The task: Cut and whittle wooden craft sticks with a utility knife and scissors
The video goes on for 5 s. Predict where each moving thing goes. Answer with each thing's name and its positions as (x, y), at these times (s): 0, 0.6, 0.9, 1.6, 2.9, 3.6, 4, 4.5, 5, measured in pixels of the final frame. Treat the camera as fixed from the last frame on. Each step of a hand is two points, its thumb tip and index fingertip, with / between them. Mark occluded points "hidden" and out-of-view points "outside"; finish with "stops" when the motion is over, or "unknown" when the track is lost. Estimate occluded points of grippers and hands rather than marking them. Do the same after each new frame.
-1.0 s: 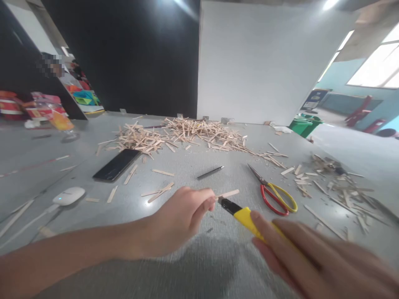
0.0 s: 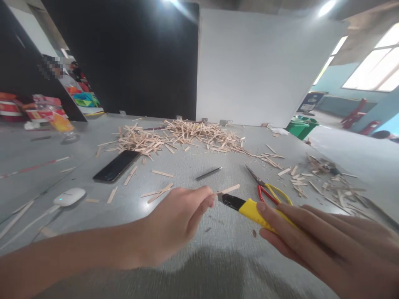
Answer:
yellow utility knife: (252, 211) (239, 221) (240, 232) (240, 218) (239, 223) (234, 223) (234, 226) (233, 220) (233, 219)
notched wooden craft stick: (229, 189) (224, 204) (226, 218) (224, 202) (219, 222) (220, 221) (220, 219) (219, 214) (218, 214)
left hand: (212, 198)/(206, 211) (210, 202)/(207, 221) (212, 215)/(208, 234) (213, 202)/(211, 218) (213, 218)/(205, 231) (210, 216)/(203, 230) (209, 217)/(202, 230) (206, 215)/(201, 227) (211, 215)/(202, 225)
right hand: (276, 240)/(250, 216) (255, 249)/(235, 221) (266, 261)/(239, 236) (252, 223)/(245, 224) (239, 230)/(245, 238) (241, 225)/(244, 230) (252, 225)/(246, 235) (241, 220)/(243, 228) (244, 216)/(245, 225)

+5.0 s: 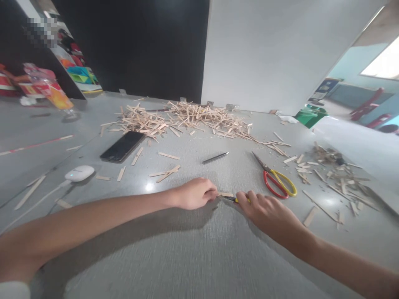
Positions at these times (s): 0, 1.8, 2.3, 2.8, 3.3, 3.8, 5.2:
yellow utility knife: (238, 200) (275, 201) (285, 202) (280, 203) (275, 204) (246, 198) (267, 175)
notched wooden craft stick: (225, 194) (241, 181) (245, 184) (239, 179) (237, 174) (227, 189) (229, 199)
left hand: (218, 195)/(210, 204) (232, 183)/(226, 200) (224, 194)/(223, 205) (227, 198)/(222, 208) (228, 186)/(231, 181) (223, 189)/(218, 203) (223, 199)/(216, 211)
right hand: (250, 198)/(250, 205) (274, 209)/(265, 200) (269, 214)/(263, 205) unknown

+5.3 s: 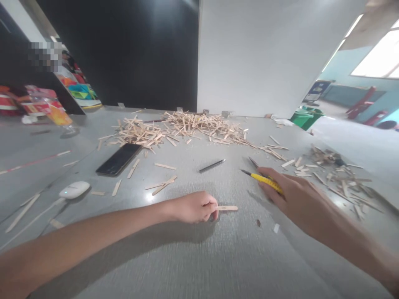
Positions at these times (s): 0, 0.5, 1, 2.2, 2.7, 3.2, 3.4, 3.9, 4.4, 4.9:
yellow utility knife: (264, 180) (248, 188) (243, 191) stops
notched wooden craft stick: (227, 208) (224, 199) (215, 199) (168, 168) (166, 171) (160, 180) stops
left hand: (221, 208)/(214, 222) (220, 206)/(216, 215) (219, 197)/(210, 203) (168, 174)/(167, 171) (170, 174)/(170, 173) (165, 162)/(163, 162) (159, 142)/(158, 141) (157, 141)/(156, 138) (183, 137)/(182, 132) (192, 136)/(192, 141)
right hand: (261, 183)/(255, 174) (243, 195)/(236, 186) (244, 199)/(233, 192) (244, 198)/(232, 191) (243, 197)/(232, 189) (242, 197)/(231, 191) stops

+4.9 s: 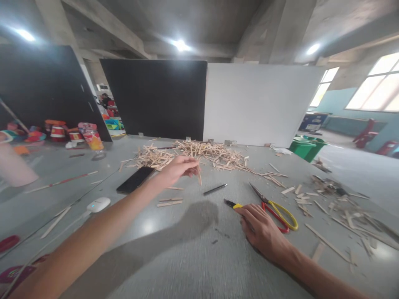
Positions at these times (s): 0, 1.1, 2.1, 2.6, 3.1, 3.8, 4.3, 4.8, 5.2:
short wooden craft stick: (199, 174) (194, 181) (190, 177) hidden hidden (189, 178) stops
wide wooden craft stick: (318, 252) (318, 252) (318, 252) (318, 252) (295, 250) (265, 246) (244, 243) stops
long wooden craft stick: (328, 243) (328, 243) (320, 240) (319, 255) hidden hidden hidden (250, 253) (250, 253)
wooden craft stick: hidden hidden hidden hidden hidden hidden hidden (276, 181) (253, 171)
left hand: (200, 163)/(200, 167) (199, 176)/(197, 176) (194, 170)/(193, 167) (212, 190)/(214, 187) (214, 191)/(216, 189) (215, 195)/(216, 194) (211, 199)/(214, 201) (210, 197)/(212, 200) (212, 191)/(214, 193)
right hand: (243, 218)/(234, 214) (244, 219)/(235, 216) (296, 222)/(297, 216) (301, 237)/(304, 234) (284, 235)/(287, 229) (263, 254)/(252, 252) (247, 243)/(247, 252) (273, 183)/(273, 180) (258, 175)/(259, 185)

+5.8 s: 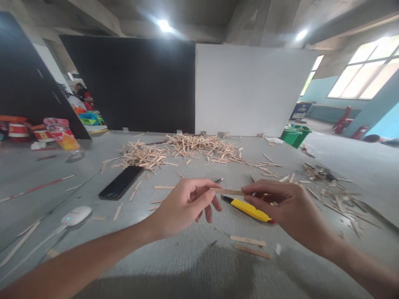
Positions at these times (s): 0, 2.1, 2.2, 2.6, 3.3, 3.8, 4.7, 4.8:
wooden craft stick: (228, 192) (215, 209) (214, 211) (210, 226) (209, 225) (210, 224) (223, 246) (223, 246)
thin wooden craft stick: hidden hidden hidden hidden hidden (225, 170) (221, 182) (217, 212)
left hand: (218, 190)/(226, 193) (212, 212)/(209, 218) (211, 214)/(209, 219) (204, 227)/(201, 234) (205, 226)/(202, 232) (205, 226)/(202, 232) (220, 216)/(227, 201) (217, 216)/(220, 216)
right hand: (244, 195)/(240, 194) (220, 194)/(217, 199) (221, 182)/(218, 184) (223, 176)/(219, 170) (224, 174)/(222, 169) (229, 175)/(227, 171) (231, 178)/(227, 181) (230, 208)/(224, 207)

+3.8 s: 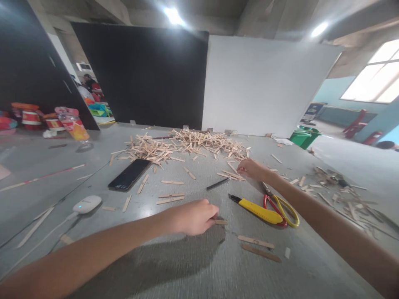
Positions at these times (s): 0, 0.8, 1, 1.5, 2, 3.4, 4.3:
wide wooden craft stick: (256, 242) (256, 242) (256, 242) hidden hidden hidden (228, 163)
wooden craft stick: (219, 222) (234, 244) (234, 244) hidden hidden hidden hidden
thin wooden craft stick: (233, 168) (232, 180) (230, 211) (237, 232) (255, 218) (266, 224) (266, 224)
left hand: (213, 223)/(210, 229) (231, 215)/(238, 199) (227, 214)/(229, 214) (214, 255)/(217, 253) (211, 276)/(221, 265) (226, 255)/(223, 247) (220, 172)/(212, 176)
right hand: (236, 174)/(234, 169) (241, 177)/(236, 180) (241, 207)/(234, 205) (249, 233)/(253, 242) (260, 216)/(260, 222) (200, 181)/(204, 188) (232, 149)/(235, 155)

